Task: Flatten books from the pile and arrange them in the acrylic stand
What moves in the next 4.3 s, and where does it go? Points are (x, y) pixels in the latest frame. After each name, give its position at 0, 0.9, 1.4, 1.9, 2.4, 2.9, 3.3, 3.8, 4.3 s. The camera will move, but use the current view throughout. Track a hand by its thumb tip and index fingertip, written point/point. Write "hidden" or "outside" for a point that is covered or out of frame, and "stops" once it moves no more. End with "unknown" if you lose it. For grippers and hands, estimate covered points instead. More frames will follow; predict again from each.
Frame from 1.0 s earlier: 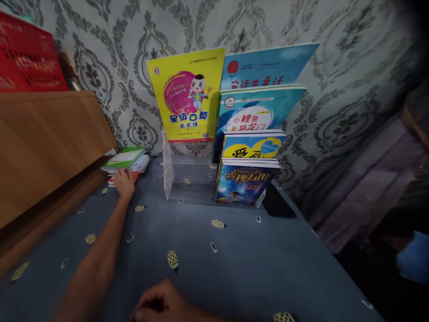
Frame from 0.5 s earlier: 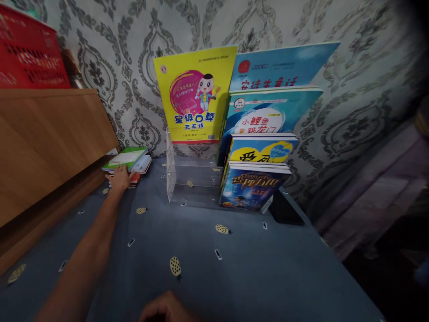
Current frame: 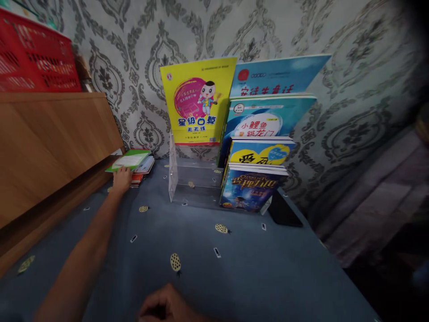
green book with white label: (129, 161) (137, 182) (138, 185) (140, 191) (138, 205) (153, 231) (164, 235) (186, 268) (207, 289)
left hand: (132, 172)/(132, 172) (153, 187)/(148, 192) (139, 180)/(134, 171) (140, 188)/(134, 179) (141, 201)/(139, 191) (151, 219)/(141, 216) (150, 220)/(153, 208) (173, 237)/(176, 220) (200, 244)/(210, 232)
right hand: outside (134, 321)/outside outside outside outside (143, 321)/outside (190, 308)/outside (207, 270)/(202, 272) (211, 256)/(206, 255)

